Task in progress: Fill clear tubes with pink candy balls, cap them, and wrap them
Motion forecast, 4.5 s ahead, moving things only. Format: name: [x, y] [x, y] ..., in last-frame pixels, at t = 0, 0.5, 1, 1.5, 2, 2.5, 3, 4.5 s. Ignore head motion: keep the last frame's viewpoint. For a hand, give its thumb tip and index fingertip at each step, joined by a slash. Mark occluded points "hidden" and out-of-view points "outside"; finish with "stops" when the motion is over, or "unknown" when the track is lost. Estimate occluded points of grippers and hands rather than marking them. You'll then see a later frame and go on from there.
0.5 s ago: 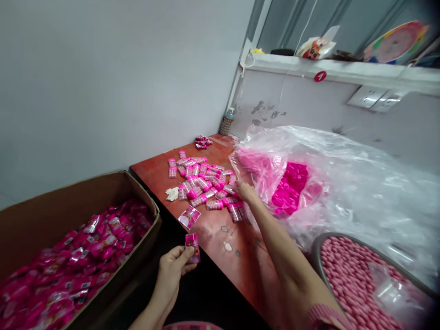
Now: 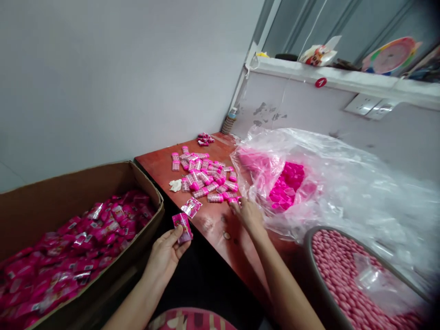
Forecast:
pink-capped candy tube: [233, 202] [229, 212] [213, 228] [210, 227] [212, 225] [212, 228] [207, 227] hidden
pink printed wrapper sleeve: [182, 227] [187, 220] [205, 217] [207, 207] [209, 208] [211, 215] [202, 208] hidden
left hand: [182, 228]/[183, 229] [185, 220]/[185, 220] [201, 209]/[202, 213] [209, 208]/[209, 211] [215, 215]/[213, 222] [216, 222]/[217, 228] [205, 214]/[208, 220] [196, 207]/[198, 204]
right hand: [236, 200]/[240, 199] [224, 216]/[226, 223] [211, 228]/[211, 237] [209, 228]/[209, 236] [212, 226]/[211, 236] [211, 231]/[212, 239] [214, 227]/[212, 233] [207, 216]/[201, 212]

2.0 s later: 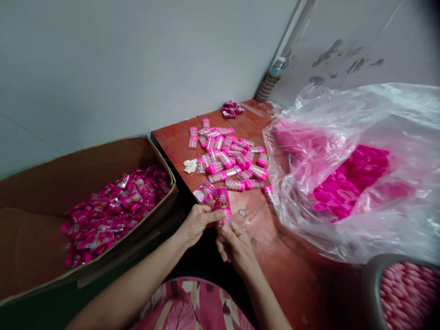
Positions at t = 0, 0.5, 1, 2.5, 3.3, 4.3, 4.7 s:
pink-capped candy tube: [269, 194] [269, 194] [269, 194] [269, 194] [269, 194] [269, 192] [227, 219]
pink printed wrapper sleeve: hidden hidden hidden [212, 195] [218, 189] [217, 203] [217, 194]
left hand: [227, 213]/[224, 220] [227, 221]/[228, 227] [214, 210]/[217, 216] [208, 194]/[211, 191] [215, 195]/[219, 189] [219, 197]/[216, 200] [217, 187]/[215, 194]
right hand: [222, 224]/[220, 234] [220, 230]/[221, 237] [224, 227]/[221, 231] [218, 208]/[212, 202] [224, 193]/[227, 187] [273, 195]/[274, 196] [228, 222]/[226, 219]

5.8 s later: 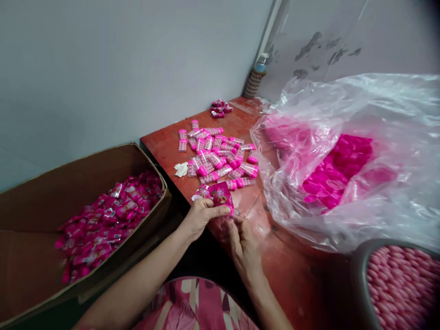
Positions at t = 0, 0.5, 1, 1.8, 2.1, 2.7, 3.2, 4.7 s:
pink-capped candy tube: [226, 213] [226, 215] [175, 198] hidden hidden hidden hidden hidden
pink-capped candy tube: [230, 184] [230, 184] [230, 184] [230, 184] [230, 184] [230, 184] [230, 185] [220, 219]
pink printed wrapper sleeve: [221, 197] [223, 204] [174, 195] hidden hidden hidden hidden hidden
pink printed wrapper sleeve: hidden hidden [202, 195] [202, 195] [204, 200] [204, 213] [196, 206] [214, 203]
left hand: [230, 210]/[227, 215] [229, 214]/[228, 221] [183, 207]/[189, 208] [201, 194]/[204, 192] [200, 193]/[205, 192] [207, 209]/[213, 208] [200, 202]/[201, 206] [222, 210]/[220, 219]
right hand: [230, 223]/[227, 219] [231, 223]/[231, 219] [212, 221]/[217, 217] [213, 205]/[213, 209] [217, 203]/[221, 198] [211, 210]/[211, 202] [224, 195]/[224, 192] [217, 223]/[216, 229]

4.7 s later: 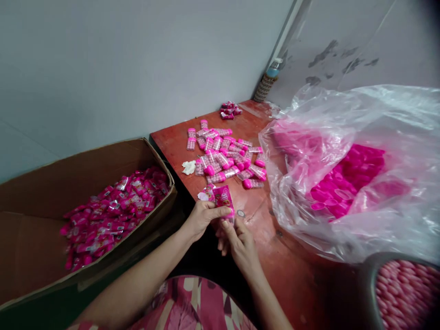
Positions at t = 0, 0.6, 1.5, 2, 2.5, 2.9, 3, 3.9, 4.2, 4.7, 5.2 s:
pink-capped candy tube: [227, 218] [225, 219] [219, 218] [216, 218] [209, 217] [205, 223] [207, 222] hidden hidden hidden hidden
pink printed wrapper sleeve: [223, 202] [220, 204] [215, 204] [212, 206] [205, 207] [198, 209] [201, 209] hidden hidden hidden hidden
pink printed wrapper sleeve: hidden hidden hidden hidden hidden hidden hidden [212, 195] [212, 195] [212, 195] [224, 196]
left hand: [230, 209]/[228, 218] [231, 216]/[229, 229] [222, 216]/[224, 222] [218, 216]/[219, 220] [213, 217]/[215, 223] [207, 216]/[210, 221] [209, 218]/[212, 226] [182, 173]/[180, 165] [192, 171]/[192, 168] [210, 197]/[214, 191] [218, 209]/[222, 198]
right hand: [225, 222]/[223, 228] [224, 225]/[221, 233] [224, 229]/[229, 228] [221, 226]/[225, 226] [214, 230]/[219, 229] [210, 235]/[215, 233] [212, 233]/[217, 232] [208, 217]/[210, 217] [210, 221]/[211, 223] [220, 218]/[219, 221] [228, 201]/[233, 196]

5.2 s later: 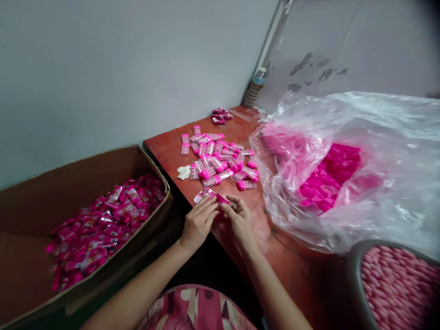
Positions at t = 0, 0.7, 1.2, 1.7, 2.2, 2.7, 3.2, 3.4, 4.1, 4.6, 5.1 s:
pink-capped candy tube: [247, 185] [242, 186] [233, 218] [232, 220] [232, 218] [230, 216] [227, 217] [227, 216] [219, 215] hidden hidden
pink printed wrapper sleeve: [220, 199] [214, 210] [211, 202] [220, 200] [229, 201] [227, 202] [224, 205] [225, 208] [216, 210] hidden hidden
pink printed wrapper sleeve: hidden hidden hidden hidden hidden hidden hidden hidden hidden [208, 198] [221, 196]
left hand: [215, 212]/[218, 201] [216, 206]/[215, 212] [211, 195]/[208, 199] [220, 195]/[218, 201] [233, 201]/[229, 208] [235, 211]/[234, 219] [233, 217]/[233, 225] [235, 218]/[232, 226] [222, 216]/[221, 223] [207, 202]/[208, 193] [216, 206]/[215, 195]
right hand: [224, 204]/[229, 198] [249, 190]/[244, 185] [230, 222]/[227, 228] [227, 225]/[226, 227] [227, 224]/[225, 228] [228, 223]/[227, 230] [226, 225]/[225, 233] [227, 227]/[225, 232] [226, 226]/[228, 226] [227, 221]/[225, 226] [222, 199]/[225, 193]

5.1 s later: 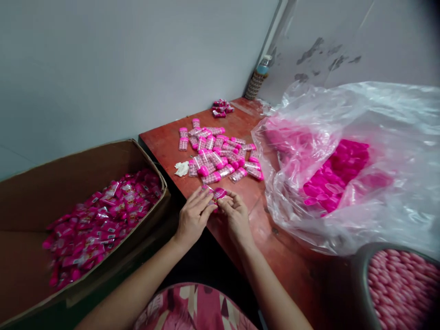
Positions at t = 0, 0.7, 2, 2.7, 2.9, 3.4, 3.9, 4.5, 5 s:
pink-capped candy tube: [254, 172] hidden [220, 214] [220, 209] [221, 206] [177, 194] hidden hidden hidden
pink-capped candy tube: [238, 174] [232, 179] [229, 187] [229, 187] [229, 187] [229, 187] [229, 187] [229, 187] [231, 191]
pink printed wrapper sleeve: [219, 194] [203, 202] [209, 196] [217, 194] [219, 197] [174, 192] hidden hidden hidden
pink printed wrapper sleeve: hidden hidden hidden hidden hidden [205, 196] [205, 196] [205, 210] [195, 199]
left hand: [213, 206]/[212, 194] [205, 201]/[205, 203] [208, 193]/[210, 199] [225, 204]/[223, 214] [224, 205]/[221, 218] [178, 202]/[188, 202] [203, 198]/[205, 192] [205, 208]/[207, 213] [196, 197]/[194, 201]
right hand: [219, 199]/[224, 192] [253, 183]/[243, 178] [223, 220]/[219, 230] [226, 217]/[218, 227] [225, 217]/[220, 219] [220, 216]/[219, 215] [221, 212]/[219, 218] [215, 198]/[214, 194] [234, 196]/[235, 189]

